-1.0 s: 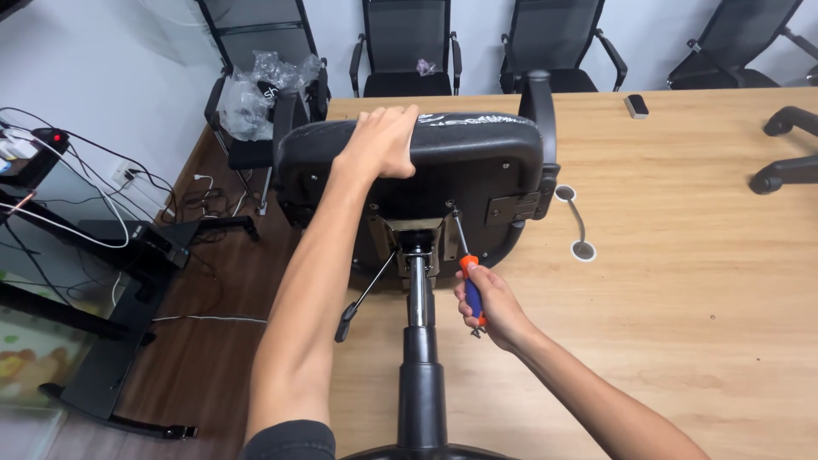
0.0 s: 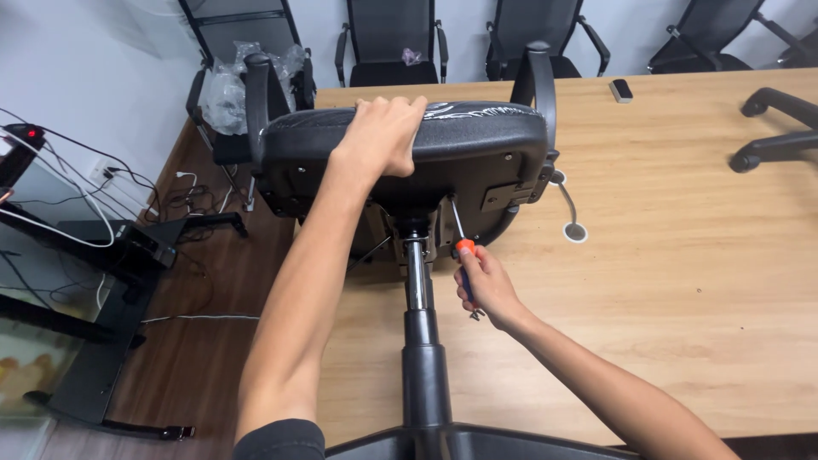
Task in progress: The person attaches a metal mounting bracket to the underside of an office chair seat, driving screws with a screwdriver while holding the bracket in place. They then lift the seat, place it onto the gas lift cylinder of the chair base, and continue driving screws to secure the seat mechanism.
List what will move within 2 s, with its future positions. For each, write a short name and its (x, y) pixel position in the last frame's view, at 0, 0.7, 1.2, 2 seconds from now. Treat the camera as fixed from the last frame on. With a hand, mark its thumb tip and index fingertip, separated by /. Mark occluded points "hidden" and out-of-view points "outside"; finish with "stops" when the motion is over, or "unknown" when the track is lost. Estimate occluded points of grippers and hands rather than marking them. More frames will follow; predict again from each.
right hand: (465, 248)/(459, 260) (459, 239)/(449, 256) (444, 244)/(453, 260) (455, 248)/(443, 266)

